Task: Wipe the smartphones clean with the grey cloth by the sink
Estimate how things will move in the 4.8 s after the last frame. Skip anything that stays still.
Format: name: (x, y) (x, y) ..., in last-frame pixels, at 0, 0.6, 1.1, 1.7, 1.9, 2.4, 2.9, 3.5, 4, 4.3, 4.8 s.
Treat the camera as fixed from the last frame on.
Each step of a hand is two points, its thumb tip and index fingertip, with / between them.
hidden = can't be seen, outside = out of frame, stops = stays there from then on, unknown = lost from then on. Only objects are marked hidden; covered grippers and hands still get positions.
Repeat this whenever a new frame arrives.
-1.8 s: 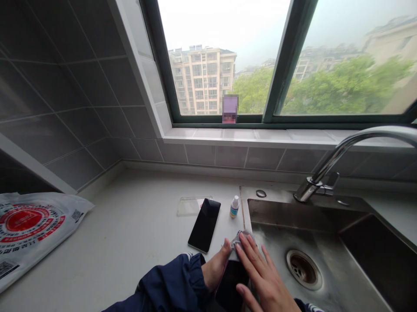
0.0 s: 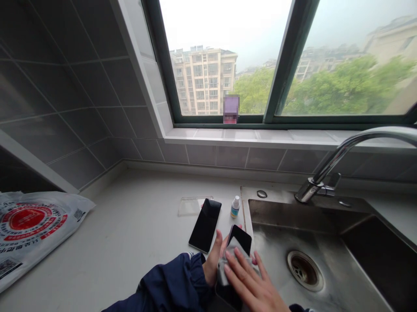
pink smartphone: (234, 263) (234, 258) (231, 254) (230, 253) (230, 253) (228, 254) (228, 256) (230, 266) stops
grey cloth: (233, 261) (223, 278) (225, 270) (225, 268) (226, 282) (231, 279) (233, 267) (242, 247) stops
left hand: (219, 227)/(245, 231) (218, 225)/(243, 228) (218, 224)/(244, 229) (218, 221)/(247, 233) (216, 221)/(246, 234) (215, 220)/(249, 237) (219, 221)/(248, 235) (227, 228)/(252, 234) (230, 229)/(257, 239) (230, 229)/(254, 235) (229, 230)/(251, 234)
right hand: (234, 299)/(226, 267) (231, 305)/(220, 279) (231, 305)/(222, 278) (234, 302)/(225, 274) (236, 307)/(225, 284) (240, 308)/(230, 290) (246, 284)/(233, 267) (249, 272)/(242, 245) (250, 268)/(244, 241) stops

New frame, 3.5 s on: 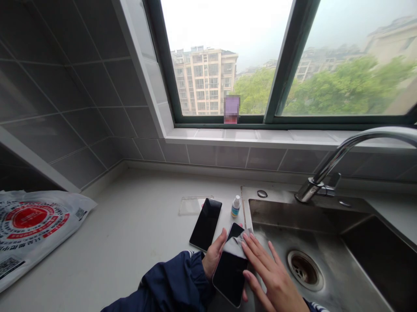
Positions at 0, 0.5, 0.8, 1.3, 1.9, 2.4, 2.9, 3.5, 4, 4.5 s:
grey cloth: (242, 247) (243, 245) (243, 245) (244, 245) (242, 247) (245, 243) (235, 255) (243, 241) (241, 242) (238, 238)
left hand: (228, 227)/(253, 234) (230, 228)/(257, 238) (230, 229)/(254, 235) (229, 230)/(251, 234) (228, 229)/(252, 233) (230, 233)/(252, 235) (220, 224)/(240, 225) (232, 234)/(254, 240) (225, 230)/(248, 232) (226, 230)/(252, 237)
right hand: (249, 271)/(242, 245) (250, 268)/(244, 241) (249, 268)/(244, 241) (249, 269)/(243, 241) (247, 275)/(241, 245) (249, 271)/(246, 241) (234, 302)/(230, 259) (245, 280)/(240, 249) (242, 285)/(237, 251) (243, 279)/(240, 247)

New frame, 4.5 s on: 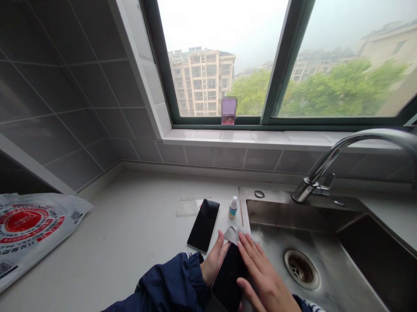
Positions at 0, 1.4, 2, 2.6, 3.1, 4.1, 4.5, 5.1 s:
left hand: (224, 230)/(249, 237) (225, 232)/(248, 237) (227, 231)/(248, 239) (226, 230)/(249, 237) (227, 230)/(252, 245) (226, 232)/(251, 250) stops
right hand: (241, 279)/(237, 247) (243, 277)/(237, 247) (237, 293)/(232, 255) (235, 296)/(230, 256) (238, 291)/(230, 257) (239, 288)/(230, 256) stops

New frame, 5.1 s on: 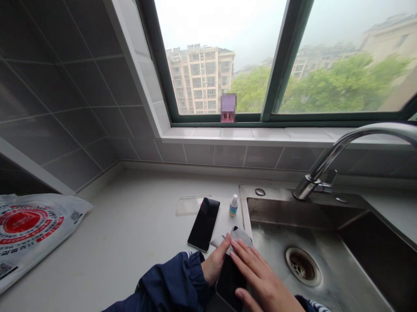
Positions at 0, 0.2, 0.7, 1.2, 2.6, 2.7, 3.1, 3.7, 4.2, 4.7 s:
pink smartphone: (232, 269) (232, 269) (232, 268) (232, 267) (233, 265) (231, 267) (234, 267) (231, 260) (230, 253) (230, 253)
left hand: (229, 233)/(253, 248) (229, 233)/(252, 247) (230, 233)/(252, 247) (230, 234)/(253, 248) (227, 228)/(250, 244) (228, 231)/(250, 244) (229, 232)/(252, 245) (220, 225)/(243, 231) (214, 222)/(244, 239) unknown

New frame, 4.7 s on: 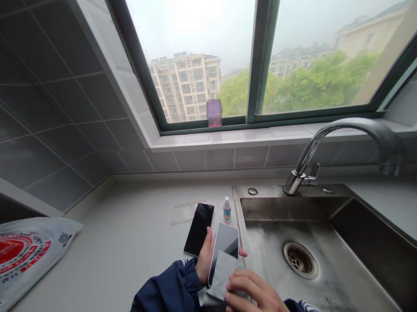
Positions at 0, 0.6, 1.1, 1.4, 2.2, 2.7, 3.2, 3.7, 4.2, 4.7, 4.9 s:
grey cloth: hidden (225, 276) (224, 278) (219, 281) (218, 278) (223, 259) (219, 274) (224, 256) (220, 268) (222, 259) (216, 284)

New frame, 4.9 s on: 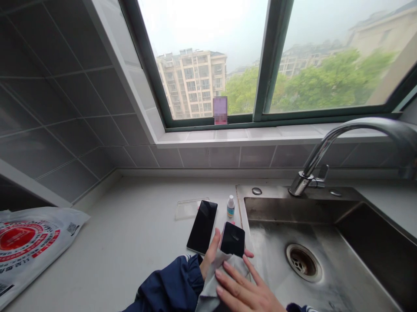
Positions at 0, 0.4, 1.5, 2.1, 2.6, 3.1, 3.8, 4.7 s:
pink smartphone: (231, 255) (230, 256) (223, 249) (217, 252) (229, 259) (227, 257) (231, 272) (230, 272)
grey cloth: (220, 280) (221, 271) (230, 279) (251, 266) (267, 242) (228, 260) (240, 243) (238, 241)
left hand: (219, 226)/(247, 242) (219, 225)/(247, 239) (217, 226)/(240, 237) (212, 225)/(234, 228) (220, 228)/(247, 240) (217, 226)/(244, 236) (222, 229)/(249, 236) unknown
right hand: (233, 301)/(221, 281) (234, 296)/(222, 272) (244, 302)/(238, 297) (252, 253)/(251, 255) (273, 244)/(273, 237) (233, 290)/(224, 260) (240, 276)/(233, 246) (242, 280)/(233, 251)

